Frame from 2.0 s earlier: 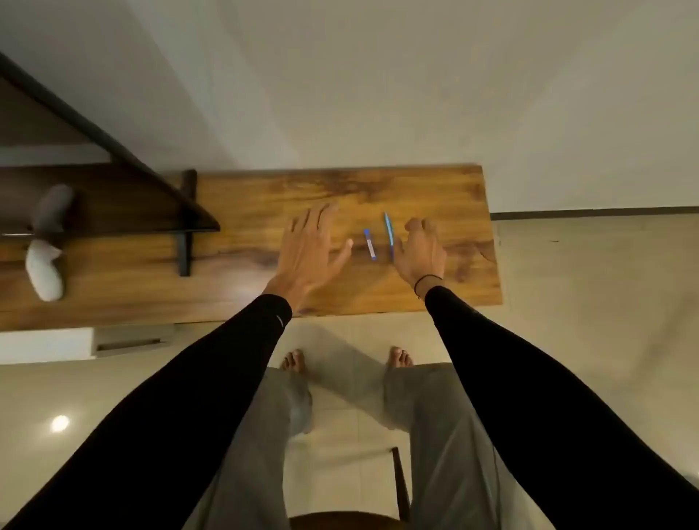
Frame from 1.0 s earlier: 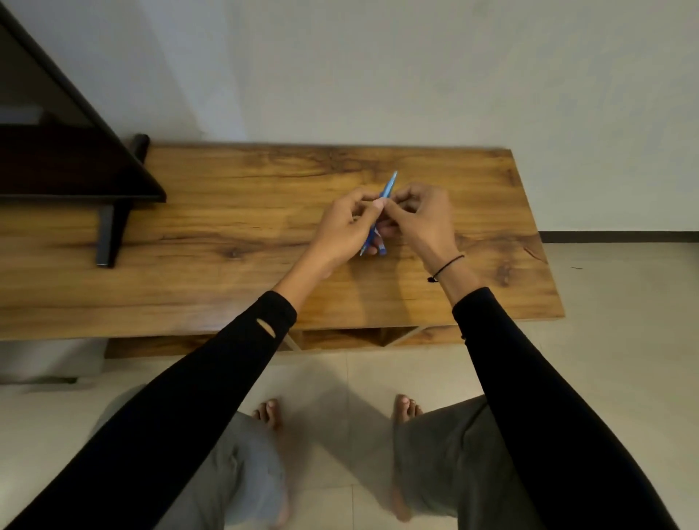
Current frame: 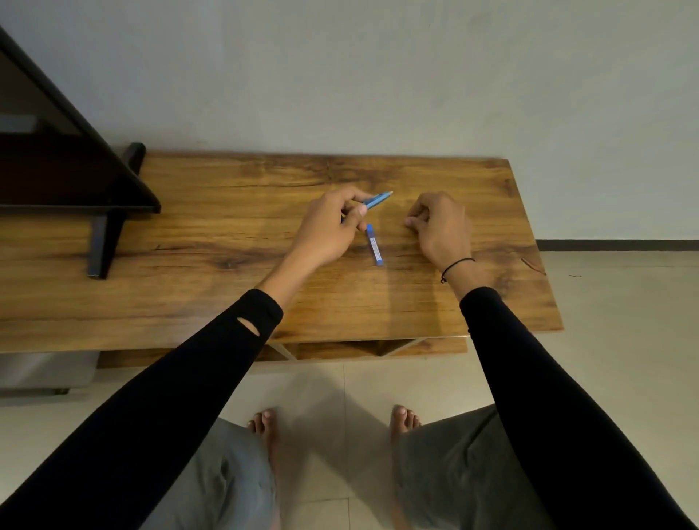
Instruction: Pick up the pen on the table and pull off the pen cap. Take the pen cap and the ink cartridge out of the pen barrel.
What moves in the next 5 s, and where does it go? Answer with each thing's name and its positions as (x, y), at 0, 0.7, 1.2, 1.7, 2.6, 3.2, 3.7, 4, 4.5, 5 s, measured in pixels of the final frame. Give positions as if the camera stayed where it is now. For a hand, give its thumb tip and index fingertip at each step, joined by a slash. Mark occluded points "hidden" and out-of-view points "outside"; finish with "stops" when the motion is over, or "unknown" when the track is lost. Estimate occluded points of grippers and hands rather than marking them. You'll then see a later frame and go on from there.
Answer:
blue mechanical pencil: (366, 205) (366, 210) (360, 221) (440, 231) (464, 249) stops
small lead refill tube: (375, 247) (375, 247) (375, 247) (375, 248) (365, 241) (354, 230) (365, 205) (392, 196) (386, 193) (353, 230)
translucent pencil end cap: (407, 206) (413, 219) stops
tiny white pencil eraser: (391, 192) (411, 214) (426, 230) stops
left hand: (363, 206)/(373, 196) (363, 208)/(372, 199) (365, 208)/(367, 201) (387, 216)/(360, 242) (375, 235)/(363, 238) (362, 224)/(356, 228) (373, 202)/(376, 200) (411, 201)/(412, 189) (399, 192)/(400, 185) (358, 228)/(359, 227)
right hand: (407, 220)/(411, 218) (417, 193)/(421, 200) (416, 190)/(426, 206) (440, 210)/(448, 222) (381, 219)/(378, 220) (389, 210)/(394, 217) (431, 173)/(387, 184) (481, 169)/(410, 149) (507, 160)/(431, 135) (509, 154)/(434, 138)

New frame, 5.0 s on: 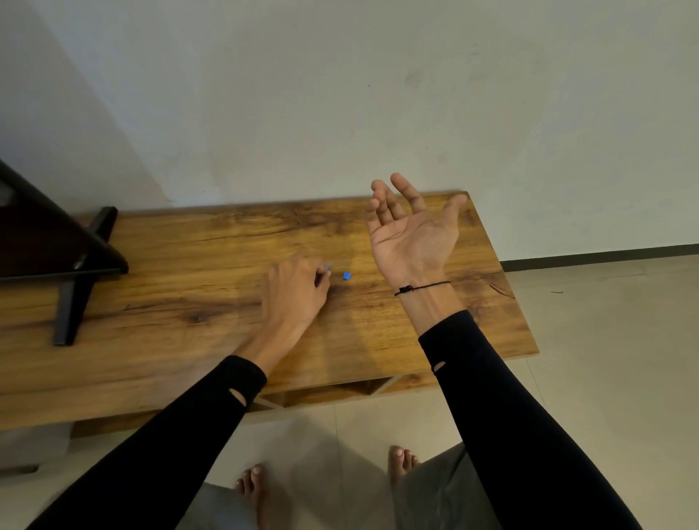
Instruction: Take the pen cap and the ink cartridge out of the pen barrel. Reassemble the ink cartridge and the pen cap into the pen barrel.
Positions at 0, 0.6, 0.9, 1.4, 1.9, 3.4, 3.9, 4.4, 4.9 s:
blue mechanical pencil: (432, 280) (432, 280) (430, 283) (428, 286) (353, 250) (353, 248) (354, 246) (343, 240) (344, 252)
left hand: (327, 269)/(328, 268) (380, 245)/(375, 237) (368, 237)/(370, 239) (344, 222)/(344, 226) (321, 201)/(323, 197) (339, 208)/(339, 200) (345, 216)/(347, 210) (339, 209)/(342, 204) (352, 227)/(357, 220)
right hand: (456, 191)/(386, 181) (440, 185)/(380, 177) (422, 170)/(371, 175) (443, 261)/(457, 246) (338, 229)/(338, 223) (342, 222)/(342, 217) (335, 229)/(362, 192) (400, 262)/(394, 258) (403, 243)/(399, 241)

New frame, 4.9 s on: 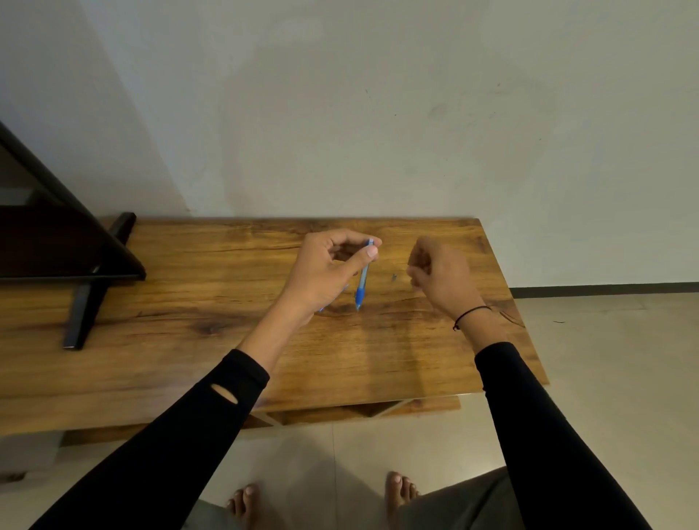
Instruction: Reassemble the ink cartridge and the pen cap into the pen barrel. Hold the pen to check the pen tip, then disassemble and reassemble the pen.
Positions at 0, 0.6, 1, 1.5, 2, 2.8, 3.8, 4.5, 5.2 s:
blue mechanical pencil: (364, 274) (360, 278) (373, 250) (374, 254) (365, 254) (356, 254) (387, 240) (655, 43) outside
translucent pencil end cap: (393, 276) (393, 276) (393, 276) (393, 276) (392, 263) (390, 236) (423, 217) outside hidden
left hand: (373, 249)/(377, 243) (383, 251)/(388, 247) (382, 250)/(386, 235) (385, 256)/(388, 238) (379, 256)/(373, 242) (365, 258)/(367, 243) (383, 258)/(380, 265) (368, 124)/(393, 114) (357, 132)/(400, 136)
right hand: (418, 267)/(415, 265) (381, 244)/(385, 241) (390, 241)/(389, 240) (388, 246)/(389, 243) (381, 250)/(379, 244) (391, 239)/(392, 232) (430, 208)/(424, 215) outside unknown

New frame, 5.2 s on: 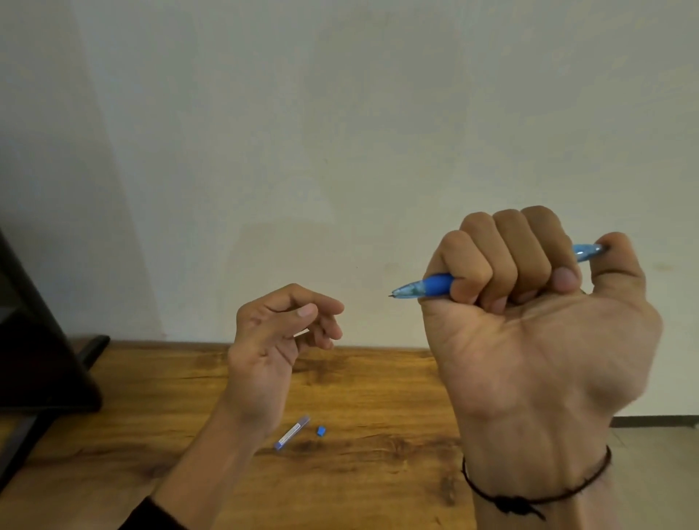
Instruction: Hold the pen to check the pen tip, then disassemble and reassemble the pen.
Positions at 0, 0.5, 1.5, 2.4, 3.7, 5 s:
blue mechanical pencil: (499, 272) (509, 278) (367, 412) hidden (338, 460) (338, 460)
small lead refill tube: (292, 433) (292, 433) (292, 433) (288, 425) (296, 415) (299, 424)
small blue tube cap: (321, 431) (321, 431) (321, 431) (321, 426) (313, 399) (317, 396)
left hand: (307, 310)/(341, 310) (313, 313)/(346, 312) (313, 390)/(304, 399) (295, 418)/(285, 420) (309, 405)/(307, 408) (316, 406)/(311, 407)
right hand: (639, 204)/(567, 252) (589, 237)/(561, 295) (359, 357)/(368, 370) (325, 428)/(321, 422) (314, 390)/(320, 392) (316, 398)/(322, 394)

